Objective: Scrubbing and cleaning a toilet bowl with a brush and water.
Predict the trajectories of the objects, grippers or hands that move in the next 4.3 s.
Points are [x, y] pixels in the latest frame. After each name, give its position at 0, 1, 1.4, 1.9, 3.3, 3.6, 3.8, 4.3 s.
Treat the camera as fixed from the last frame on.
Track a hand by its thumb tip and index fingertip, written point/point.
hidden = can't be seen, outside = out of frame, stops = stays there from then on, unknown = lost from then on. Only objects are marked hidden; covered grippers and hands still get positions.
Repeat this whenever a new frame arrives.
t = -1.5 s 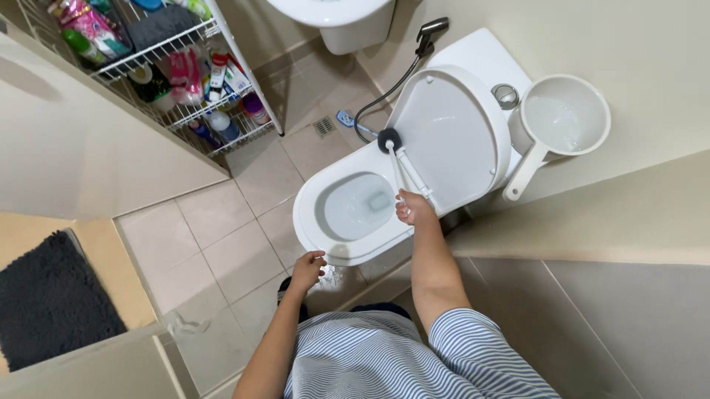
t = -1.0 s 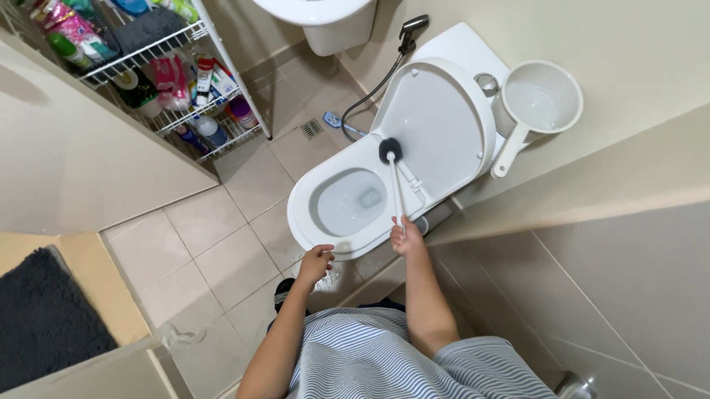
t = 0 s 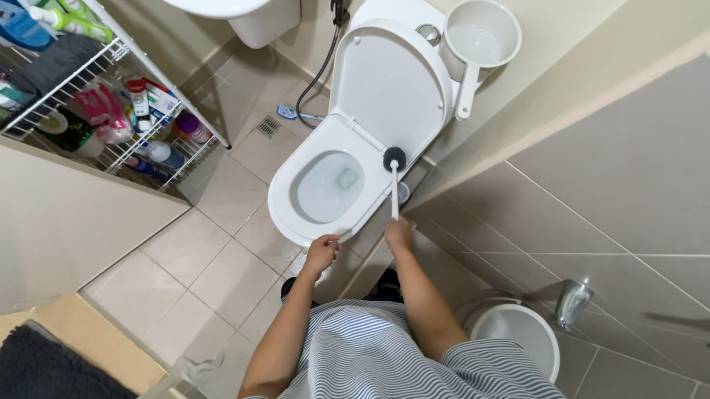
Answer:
toilet brush with white handle and black bristles: [395, 188] [368, 147] [357, 142] [372, 121] [427, 119] [424, 131] [407, 112] [418, 146]
left hand: [336, 242]/[340, 238] [326, 246]/[328, 241] [312, 260]/[314, 256] [326, 255]/[328, 250] [351, 240]/[355, 233] stops
right hand: [393, 216]/[391, 220] [386, 186]/[389, 175] [369, 162]/[369, 164] [395, 159]/[392, 156] [446, 189]/[454, 202] [442, 194]/[451, 204] [425, 180]/[434, 191] [445, 197]/[453, 208]

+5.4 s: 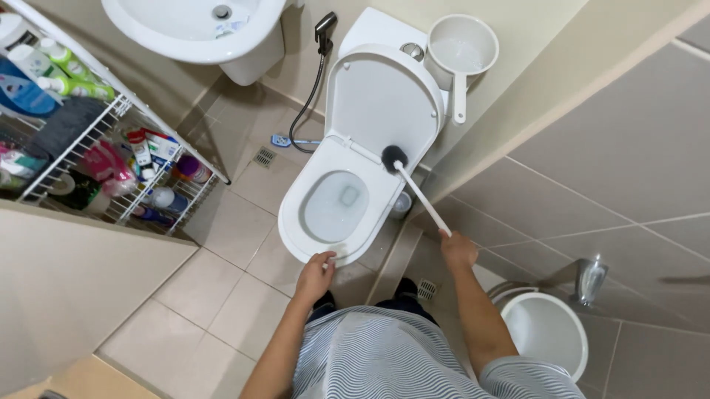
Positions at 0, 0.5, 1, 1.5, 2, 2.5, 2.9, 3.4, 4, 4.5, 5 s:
toilet brush with white handle and black bristles: [418, 193] [420, 162] [431, 161] [424, 169] [414, 177] [378, 157] [407, 199] [416, 199] [399, 201] [397, 191] [379, 164]
left hand: [334, 265]/[335, 256] [315, 251]/[316, 244] [329, 257]/[331, 249] [337, 261]/[338, 253] [315, 260]/[318, 254] [306, 265]/[309, 259] [317, 265]/[320, 258] [330, 268]/[332, 261] [325, 270]/[326, 263] [328, 263]/[330, 257] [322, 261]/[324, 256]
right hand: [441, 228]/[453, 238] [436, 219]/[444, 230] [450, 224]/[458, 237] [435, 229]/[432, 249] [416, 232]/[403, 249] [395, 207]/[394, 216] [415, 242]/[419, 255] [428, 248]/[417, 261] [407, 221]/[399, 232] [411, 228]/[420, 234] [394, 194]/[402, 201]

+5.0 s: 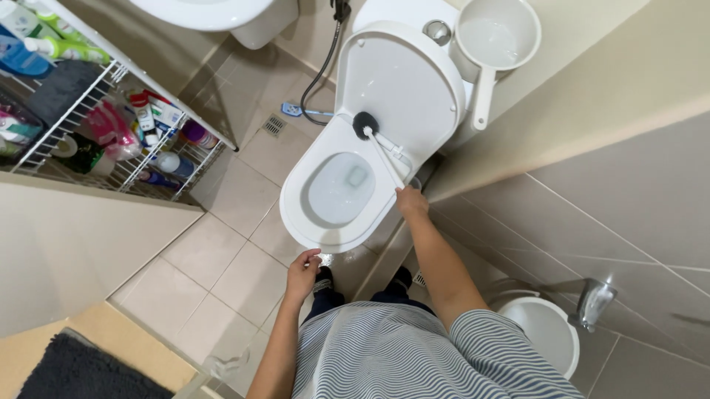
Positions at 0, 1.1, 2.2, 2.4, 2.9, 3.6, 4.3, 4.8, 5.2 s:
toilet brush with white handle and black bristles: [383, 153] [403, 192] [400, 138] [389, 148] [380, 159] [386, 170] [399, 181] [377, 144] [375, 176]
left hand: [318, 258]/[320, 252] [312, 268]/[315, 260] [333, 260]/[337, 253] [351, 253]/[358, 250] [388, 203]/[391, 206] [375, 217]/[373, 213] [374, 231]/[374, 229] [356, 210]/[365, 214] [367, 202]/[374, 213]
right hand: [397, 187]/[406, 194] [409, 230]/[411, 236] [424, 196]/[431, 203] [413, 198]/[423, 208] [387, 219]/[385, 218] [399, 219]/[396, 229] [398, 228]/[399, 233] [405, 233]/[405, 236] [404, 231]/[405, 234]

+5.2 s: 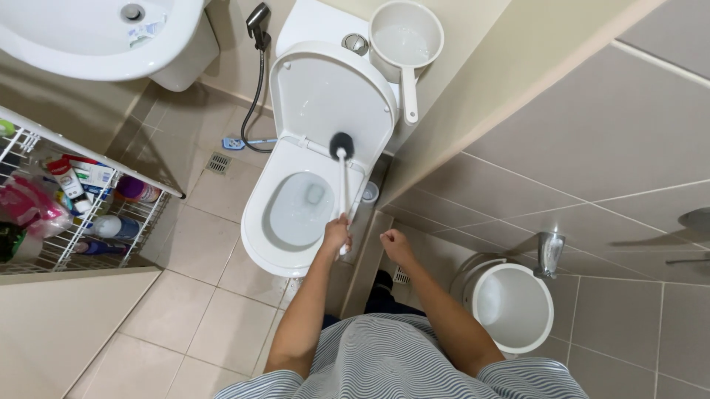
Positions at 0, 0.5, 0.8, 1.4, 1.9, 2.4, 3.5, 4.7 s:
toilet brush with white handle and black bristles: [343, 186] [312, 169] [350, 194] [357, 191] [338, 172] [316, 155] [340, 147] [347, 201]
left hand: [341, 212]/[349, 222] [324, 199]/[331, 204] [350, 215]/[357, 225] [358, 218]/[362, 230] [344, 208]/[349, 217] [322, 196]/[328, 204] [348, 204]/[353, 211] [346, 233]/[336, 242]
right hand: [381, 234]/[382, 237] [382, 232]/[385, 231] [377, 225]/[377, 216] [374, 233]/[375, 229] [377, 237]/[378, 234] [389, 233]/[390, 233] [393, 245]/[397, 247] [382, 244]/[385, 242]

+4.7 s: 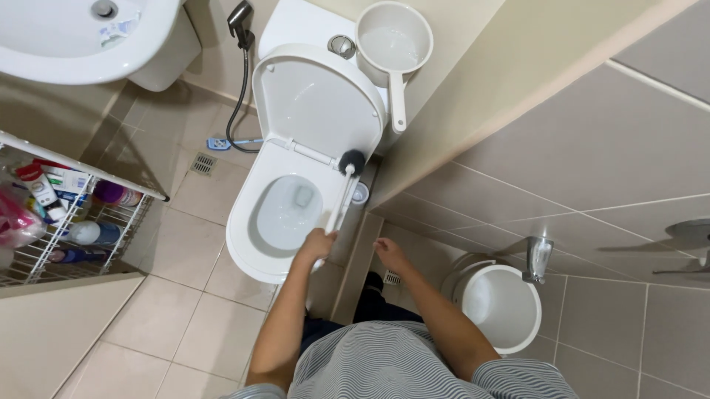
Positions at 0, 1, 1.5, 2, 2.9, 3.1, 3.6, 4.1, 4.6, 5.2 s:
toilet brush with white handle and black bristles: [338, 199] [340, 196] [355, 177] [289, 144] [271, 164] [271, 158] [286, 167] [297, 142] [314, 155] [345, 159]
left hand: [337, 232]/[327, 241] [343, 224]/[336, 227] [341, 222]/[349, 218] [290, 200]/[296, 190] [272, 184]/[280, 188] [269, 189]/[279, 191] [298, 195]/[302, 203] [318, 195]/[322, 190] [334, 212]/[334, 204] [367, 234]/[363, 210]
right hand: [374, 243]/[376, 240] [379, 249]/[385, 254] [378, 247]/[383, 248] [386, 251]/[390, 253] [391, 261]/[396, 264] [393, 261]/[398, 262] [391, 262]/[395, 262] [362, 231]/[368, 207] [347, 206]/[340, 209] [365, 209]/[365, 210]

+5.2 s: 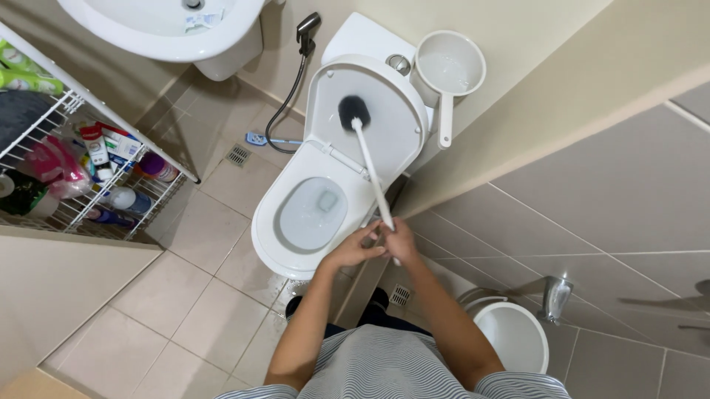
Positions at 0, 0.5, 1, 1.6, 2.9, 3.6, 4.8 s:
toilet brush with white handle and black bristles: [372, 173] [395, 175] [386, 172] [344, 151] [397, 152] [401, 190] [344, 176]
left hand: [382, 248]/[381, 224] [347, 239]/[343, 229] [335, 248]/[332, 242] [317, 265]/[313, 259] [330, 271]/[328, 264] [348, 268]/[347, 261] [315, 278]/[313, 273]
right hand: [383, 223]/[383, 225] [424, 217]/[432, 215] [412, 214]/[423, 212] [366, 196]/[376, 192] [419, 212]/[432, 213] [423, 242]/[434, 249] [365, 213]/[364, 199]

